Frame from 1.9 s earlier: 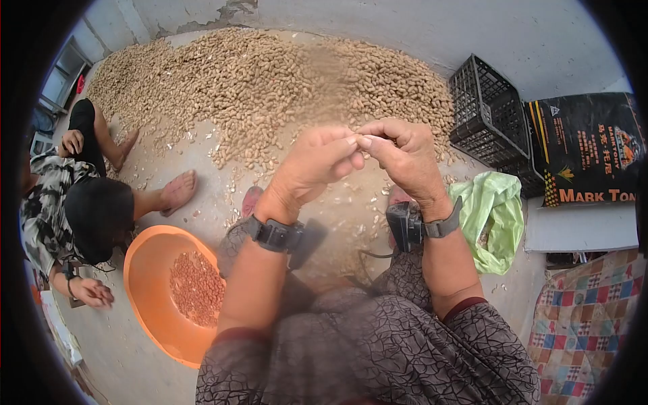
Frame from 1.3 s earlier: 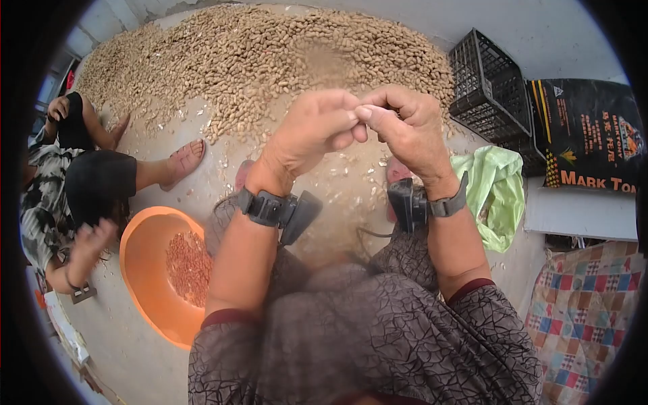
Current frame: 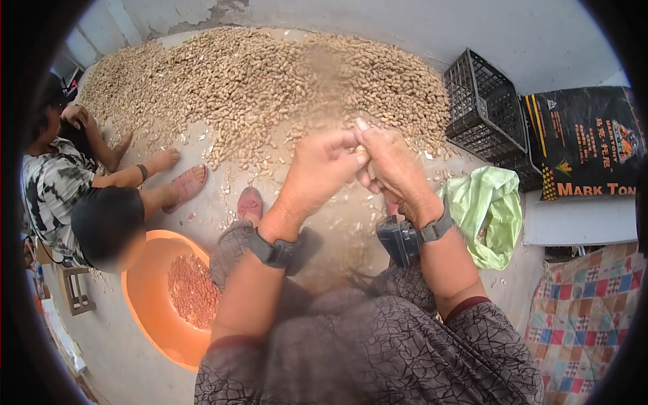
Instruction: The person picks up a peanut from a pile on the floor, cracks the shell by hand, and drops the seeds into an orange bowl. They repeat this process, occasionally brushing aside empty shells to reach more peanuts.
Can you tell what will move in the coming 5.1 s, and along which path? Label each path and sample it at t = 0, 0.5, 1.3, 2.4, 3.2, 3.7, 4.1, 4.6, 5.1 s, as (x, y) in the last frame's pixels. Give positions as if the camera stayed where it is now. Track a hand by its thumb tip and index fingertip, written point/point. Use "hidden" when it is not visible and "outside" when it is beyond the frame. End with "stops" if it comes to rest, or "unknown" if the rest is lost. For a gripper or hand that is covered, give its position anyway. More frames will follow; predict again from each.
peanut pod: (360, 152) (352, 127) (358, 138) (339, 132) (332, 137) (342, 130) (337, 137) (343, 139) hidden
handful of peanut pods: (372, 172) hidden hidden hidden hidden (365, 159) (370, 161) (375, 162) (380, 164)
left hand: (367, 156)/(376, 146) (344, 129)/(357, 122) (357, 141)/(366, 128) (332, 125)/(346, 126) (314, 124)/(332, 126) (321, 117)/(337, 109) (319, 120)/(344, 125) (333, 138)/(347, 148) (342, 141)/(354, 139)
right hand: (363, 122)/(349, 150) (362, 133)/(355, 127) (352, 146)/(339, 135) (346, 140)/(343, 139) (336, 132)/(336, 142) (352, 123)/(341, 128) (345, 138)/(335, 136) (353, 134)/(350, 138) (367, 122)/(352, 148)

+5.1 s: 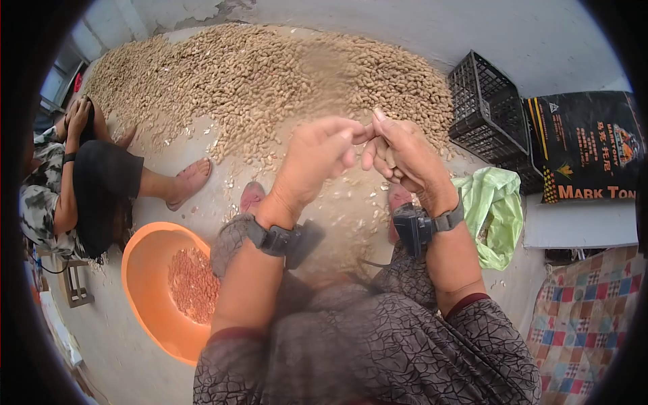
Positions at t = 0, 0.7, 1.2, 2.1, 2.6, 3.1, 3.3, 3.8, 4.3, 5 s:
peanut pod: hidden (364, 144) (345, 132) (358, 116) (366, 123) (369, 116) (367, 109) (352, 111) (344, 123) (357, 124)
handful of peanut pods: (387, 155) (377, 167) (377, 161) hidden hidden hidden hidden hidden hidden (363, 140)
left hand: (351, 131)/(362, 131) (355, 124)/(365, 132) (339, 112)/(347, 122) (353, 113)/(368, 123) (361, 125)/(379, 117) (365, 113)/(381, 137) (357, 104)/(381, 118) (349, 111)/(364, 106) (335, 117)/(350, 115) (345, 107)/(365, 102)
right hand: (375, 114)/(360, 139) (368, 108)/(356, 134) (357, 122)/(349, 132) (359, 118)/(347, 122) (363, 121)/(345, 127) (367, 110)/(356, 127) (371, 103)/(357, 123) (362, 107)/(354, 123) (351, 119)/(347, 127) (365, 121)/(356, 118)

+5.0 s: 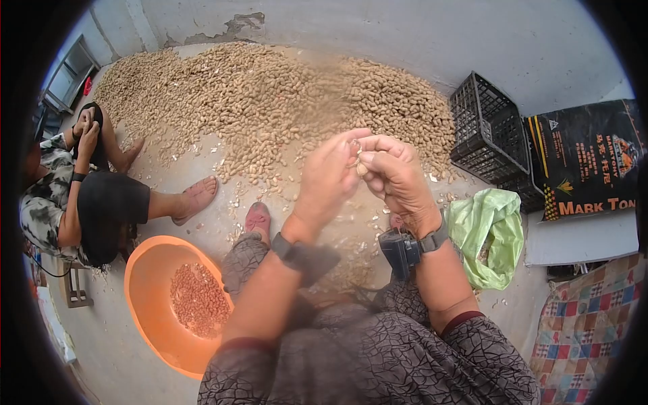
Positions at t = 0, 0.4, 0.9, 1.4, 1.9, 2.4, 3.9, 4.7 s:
peanut pod: (358, 155) (356, 157) (364, 155) (360, 170) (368, 170) hidden hidden hidden
peanut pod: hidden hidden hidden hidden hidden (388, 184) (362, 155) (359, 142)
handful of peanut pods: (364, 170) hidden hidden hidden hidden (398, 198) hidden hidden
left hand: (348, 139)/(367, 133) (340, 139)/(355, 162) (359, 159)/(364, 168) (356, 174)/(362, 177) (356, 180)/(366, 180) (358, 169)/(368, 171) (361, 155)/(378, 152) (356, 141)/(377, 155)
right hand: (366, 153)/(358, 149) (361, 167)/(354, 159) (371, 160)/(367, 157) (366, 174)/(359, 171) (376, 171)/(371, 170) (384, 147)/(367, 177) (357, 155)/(346, 150) (363, 143)/(357, 156)

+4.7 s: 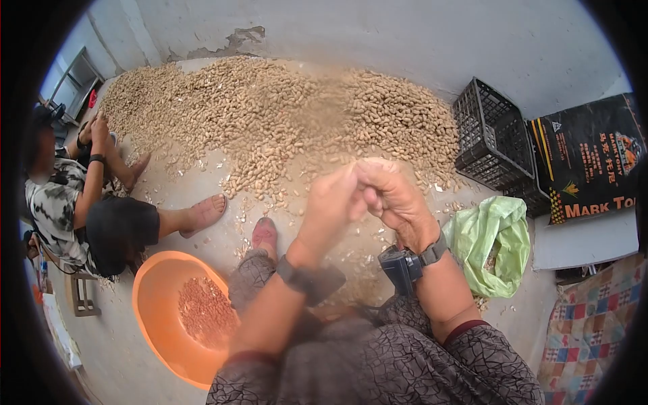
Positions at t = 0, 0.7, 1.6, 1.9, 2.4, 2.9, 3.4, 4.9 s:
peanut pod: (357, 165) (352, 165) (342, 166) (340, 166) (338, 172) (344, 172) (346, 176) (358, 190)
left hand: (354, 165)/(376, 177) (346, 165)/(370, 185) (338, 164)/(349, 160) (340, 164)/(353, 163) (327, 160)/(342, 158) (333, 159)/(347, 172) (343, 162)/(351, 175) (337, 170)/(350, 178)
right hand: (362, 166)/(356, 179) (354, 166)/(353, 184) (350, 164)/(348, 180) (346, 160)/(347, 175) (344, 165)/(342, 176) (342, 182)/(345, 181) (352, 175)/(353, 180) (374, 198)/(370, 192)

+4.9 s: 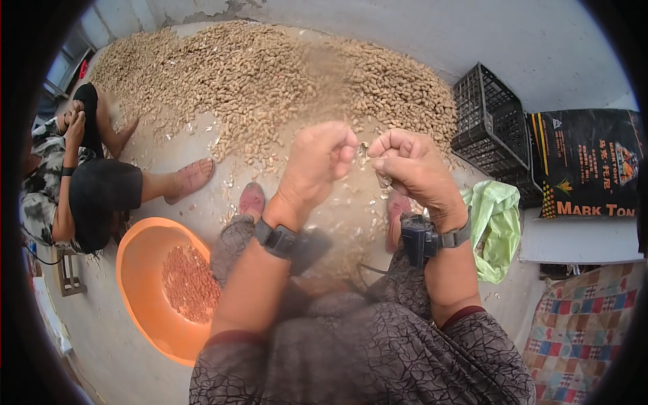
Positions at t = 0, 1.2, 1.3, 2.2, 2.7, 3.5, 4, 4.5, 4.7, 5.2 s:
peanut pod: (364, 150) (371, 174) (372, 171) hidden hidden hidden hidden hidden hidden hidden
peanut pod: hidden hidden hidden hidden hidden (362, 139) (373, 151) (378, 143) (376, 141) (386, 148)
left hand: (343, 126)/(356, 136) (364, 161)/(372, 160) (360, 158)/(369, 158) (389, 179)/(394, 170) (379, 175)/(382, 178) (360, 138)/(378, 140) (368, 160)/(386, 151) (372, 166)/(394, 156) (371, 164)/(392, 150) (390, 163)/(397, 169)
right hand: (381, 159)/(377, 153) (363, 149)/(357, 160) (365, 145)/(357, 157) (381, 121)/(363, 151) (380, 118)/(359, 152) (365, 144)/(354, 144) (372, 153)/(361, 157) (367, 141)/(363, 147) (377, 139)/(368, 147) (379, 143)/(374, 148)

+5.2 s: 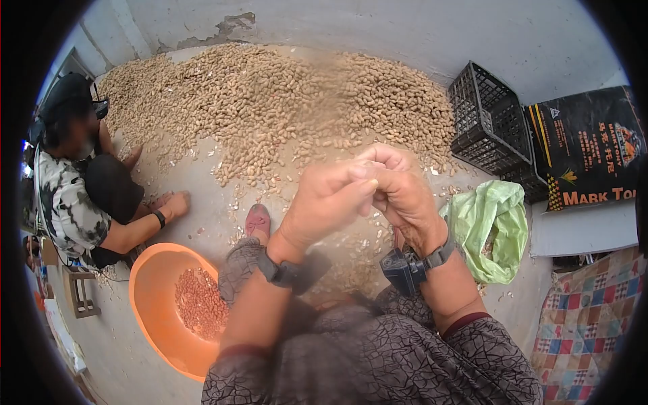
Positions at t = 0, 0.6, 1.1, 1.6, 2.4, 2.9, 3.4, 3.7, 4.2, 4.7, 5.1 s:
peanut pod: (366, 170) (349, 147) (355, 145) (341, 153) (337, 155) (349, 154) (353, 160) (351, 160) (351, 166) stops
left hand: (371, 184)/(379, 189) (342, 145)/(364, 150) (348, 149)/(362, 137) (334, 154)/(353, 155) (320, 139)/(335, 160) (338, 149)/(350, 157) (350, 157)/(363, 167) (347, 155)/(358, 165) (350, 170)/(361, 179) (351, 170)/(356, 182) (347, 172)/(355, 176)
right hand: (357, 166)/(355, 171) (363, 143)/(357, 162) (364, 143)/(358, 157) (347, 152)/(343, 161) (347, 153)/(345, 156) (357, 148)/(357, 153) (358, 155)/(354, 151) (360, 157)/(352, 153) (360, 163)/(355, 161) (356, 166)/(354, 164) (355, 166)/(352, 162)

